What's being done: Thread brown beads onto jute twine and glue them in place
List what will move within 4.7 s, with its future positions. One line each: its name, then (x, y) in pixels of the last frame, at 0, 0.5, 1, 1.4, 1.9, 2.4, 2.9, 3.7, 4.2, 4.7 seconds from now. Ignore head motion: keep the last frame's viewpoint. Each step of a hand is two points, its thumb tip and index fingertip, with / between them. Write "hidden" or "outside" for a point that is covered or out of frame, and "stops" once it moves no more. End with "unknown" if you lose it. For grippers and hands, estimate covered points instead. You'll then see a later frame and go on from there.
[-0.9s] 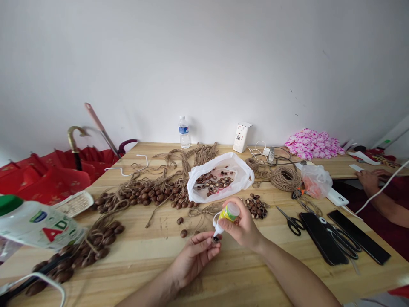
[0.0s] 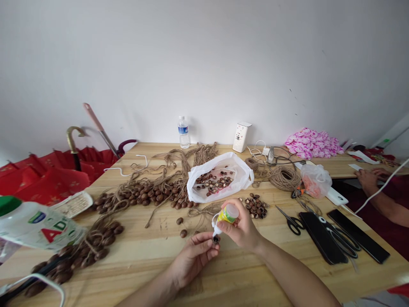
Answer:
small glue bottle with yellow-green label: (226, 217) (226, 217) (227, 217) (228, 216) (228, 216) (229, 215) (279, 180) (288, 221) (283, 223) (283, 223)
brown bead shell half: (217, 240) (216, 239) (215, 238) (215, 237) (214, 236) (212, 235) (213, 237) (216, 244) (221, 279) (219, 302)
left hand: (213, 242)/(216, 235) (213, 242)/(215, 234) (212, 240)/(214, 233) (212, 241)/(213, 233) (211, 240)/(212, 232) (209, 237)/(210, 230) (209, 240)/(211, 232) (215, 247)/(217, 240) (218, 281)/(225, 272) (215, 301)/(223, 295)
right hand: (218, 223)/(223, 210) (218, 222)/(224, 209) (219, 222)/(224, 209) (219, 223)/(224, 209) (218, 224)/(224, 210) (221, 223)/(226, 209) (288, 180)/(279, 177) (284, 224)/(287, 217) (281, 230)/(285, 223) (221, 250)/(218, 253)

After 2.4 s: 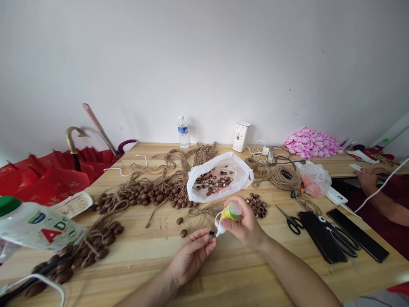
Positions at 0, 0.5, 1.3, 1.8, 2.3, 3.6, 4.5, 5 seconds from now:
small glue bottle with yellow-green label: (229, 215) (278, 180) (288, 221) (283, 222) stops
brown bead shell half: (212, 235) (213, 237) (217, 243) (222, 278) (219, 301) (212, 235) stops
left hand: (209, 237)/(210, 230) (210, 240)/(211, 232) (215, 247)/(217, 240) (219, 280)/(225, 272) (215, 300)/(223, 294) (211, 235)/(211, 232) (209, 231)/(212, 227) (210, 231)/(213, 229)
right hand: (221, 222)/(227, 208) (287, 180)/(279, 177) (284, 224)/(287, 216) (281, 229)/(285, 223) (221, 250)/(218, 253) (226, 231)/(220, 233) (218, 218)/(217, 222) (215, 230)/(213, 232)

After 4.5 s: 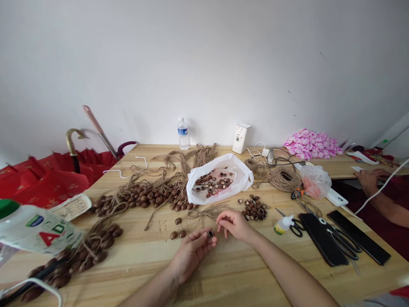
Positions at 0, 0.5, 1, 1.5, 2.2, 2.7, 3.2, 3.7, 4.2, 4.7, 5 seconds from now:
right hand: (218, 220)/(217, 224) (215, 232)/(213, 234) (216, 232)/(213, 232) (216, 234)/(213, 231) (217, 234)/(214, 230) (216, 234)/(214, 229) (218, 228)/(216, 224) (243, 215)/(239, 208) (255, 206)/(250, 206) (257, 219)/(250, 217) (250, 219)/(246, 217)

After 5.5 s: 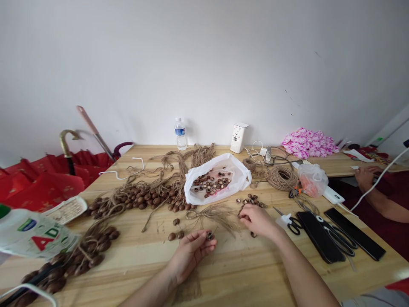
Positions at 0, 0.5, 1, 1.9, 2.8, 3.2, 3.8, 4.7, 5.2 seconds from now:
brown bead shell half: (241, 217) (217, 236) (216, 237) hidden (210, 237) (210, 236) (209, 238) (210, 236) hidden
right hand: (242, 220)/(240, 221) (218, 241)/(214, 234) (218, 241)/(215, 238) (211, 241)/(208, 234) (209, 242)/(217, 246) (209, 241)/(212, 242) (208, 244)/(213, 243) (207, 240)/(207, 238) (207, 241)/(208, 244)

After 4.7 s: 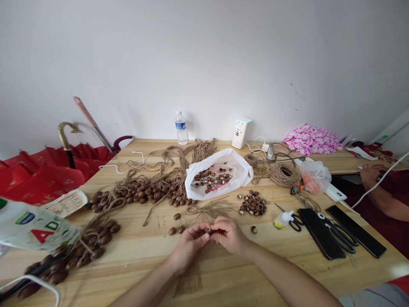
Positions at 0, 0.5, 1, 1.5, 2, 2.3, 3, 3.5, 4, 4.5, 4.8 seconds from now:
right hand: (208, 236)/(208, 233) (208, 236)/(209, 239) (207, 236)/(210, 242) (210, 235)/(208, 234) (209, 240)/(205, 227) (210, 239)/(206, 227) (213, 236)/(209, 228) stops

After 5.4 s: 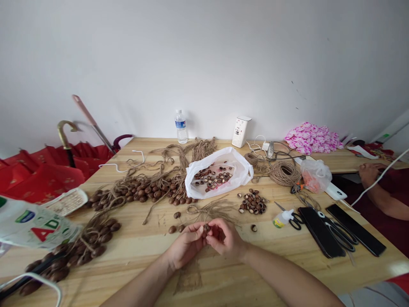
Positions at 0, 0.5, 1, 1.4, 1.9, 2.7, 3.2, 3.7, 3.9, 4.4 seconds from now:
right hand: (209, 240)/(208, 229) (209, 240)/(207, 228) (209, 240)/(208, 229) (212, 234)/(211, 231) (215, 231)/(213, 233) (218, 225)/(217, 228) (218, 226)/(216, 227) (217, 226)/(216, 229) (216, 229)/(214, 229) (215, 230)/(213, 232)

